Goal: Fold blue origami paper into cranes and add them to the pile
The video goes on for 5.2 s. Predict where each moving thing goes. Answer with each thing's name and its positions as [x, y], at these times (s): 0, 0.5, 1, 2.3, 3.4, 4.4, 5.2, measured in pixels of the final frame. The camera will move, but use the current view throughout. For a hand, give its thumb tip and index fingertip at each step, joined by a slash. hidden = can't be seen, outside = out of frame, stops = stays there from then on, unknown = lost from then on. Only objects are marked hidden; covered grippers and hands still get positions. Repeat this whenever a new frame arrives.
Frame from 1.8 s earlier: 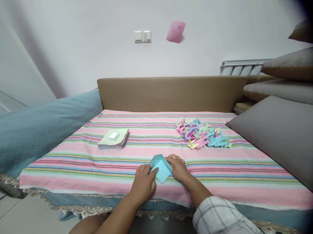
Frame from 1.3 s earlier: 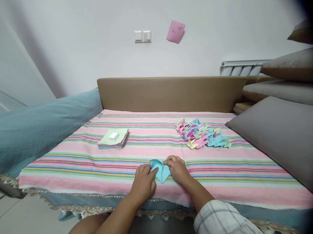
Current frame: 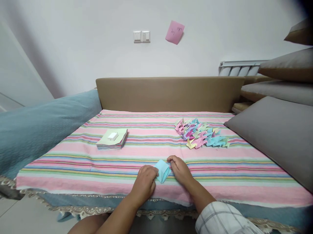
right hand: [172, 162]/[167, 161] [170, 170]/[162, 169] [165, 168]/[160, 164] [168, 181]/[160, 181] [164, 168]/[159, 162] [165, 172]/[160, 171] [163, 168]/[159, 163]

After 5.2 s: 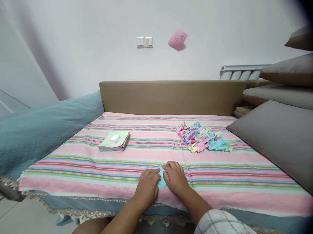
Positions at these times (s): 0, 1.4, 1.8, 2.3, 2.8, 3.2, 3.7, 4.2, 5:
left hand: [152, 186]/[161, 182] [153, 177]/[159, 172] [157, 182]/[158, 173] [163, 188]/[161, 176] [157, 181]/[156, 181] [156, 182]/[159, 178] [159, 184]/[160, 181] [163, 182]/[161, 178] [163, 185]/[163, 175]
right hand: [165, 172]/[161, 167] [178, 176]/[170, 172] [173, 174]/[171, 175] [169, 176]/[167, 168] [170, 176]/[166, 172] [168, 181]/[165, 174] [167, 182]/[163, 174] stops

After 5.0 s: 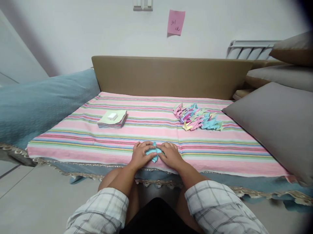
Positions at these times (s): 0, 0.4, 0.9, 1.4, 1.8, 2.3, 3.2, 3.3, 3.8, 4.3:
left hand: [155, 155]/[155, 148] [157, 163]/[154, 153] [156, 157]/[154, 152] [154, 153]/[156, 151] [155, 152]/[155, 151] [156, 154]/[154, 146] [151, 151]/[152, 147] [155, 155]/[153, 146] [153, 154]/[149, 150] [152, 154]/[151, 148]
right hand: [159, 154]/[156, 147] [159, 154]/[156, 147] [160, 154]/[156, 146] [161, 152]/[159, 149] [163, 146]/[159, 146] [163, 144]/[161, 143] stops

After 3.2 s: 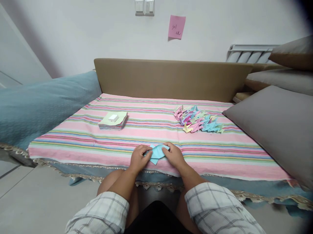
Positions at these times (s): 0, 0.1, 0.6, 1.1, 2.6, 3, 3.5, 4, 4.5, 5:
left hand: [152, 152]/[153, 149] [155, 157]/[153, 148] [154, 156]/[150, 151] [153, 156]/[151, 150] [154, 156]/[151, 156] [152, 154]/[150, 155] [152, 154]/[149, 155] [152, 153]/[148, 155] [149, 153]/[146, 154] [148, 153]/[144, 155]
right hand: [163, 148]/[161, 145] [163, 148]/[162, 145] [164, 148]/[162, 145] [163, 148]/[161, 145] [159, 154]/[160, 147] stops

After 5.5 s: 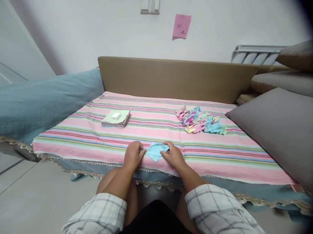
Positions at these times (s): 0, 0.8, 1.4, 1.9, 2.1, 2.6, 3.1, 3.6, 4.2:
left hand: [145, 149]/[143, 149] [154, 162]/[159, 154] [157, 163]/[163, 153] stops
right hand: [162, 152]/[163, 144] [163, 150]/[165, 140] [164, 150]/[164, 144] [167, 149]/[168, 151] [167, 149]/[168, 152] [167, 148]/[169, 152] [169, 147]/[171, 153] [169, 147]/[171, 152] [166, 149]/[169, 148]

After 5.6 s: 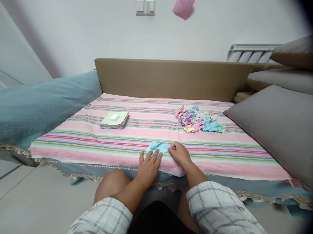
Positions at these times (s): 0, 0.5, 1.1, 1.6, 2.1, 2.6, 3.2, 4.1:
left hand: [158, 165]/[163, 153] [154, 166]/[157, 154] [154, 163]/[155, 157] [159, 157]/[160, 152] [150, 154]/[156, 152] [159, 161]/[159, 156] [156, 155]/[155, 154] [154, 154]/[151, 155]
right hand: [169, 149]/[171, 149] [170, 148]/[171, 150] [169, 146]/[170, 148] [165, 149]/[164, 142] [169, 152]/[162, 144] [165, 155]/[163, 155] [162, 153]/[161, 154] [161, 151]/[162, 151]

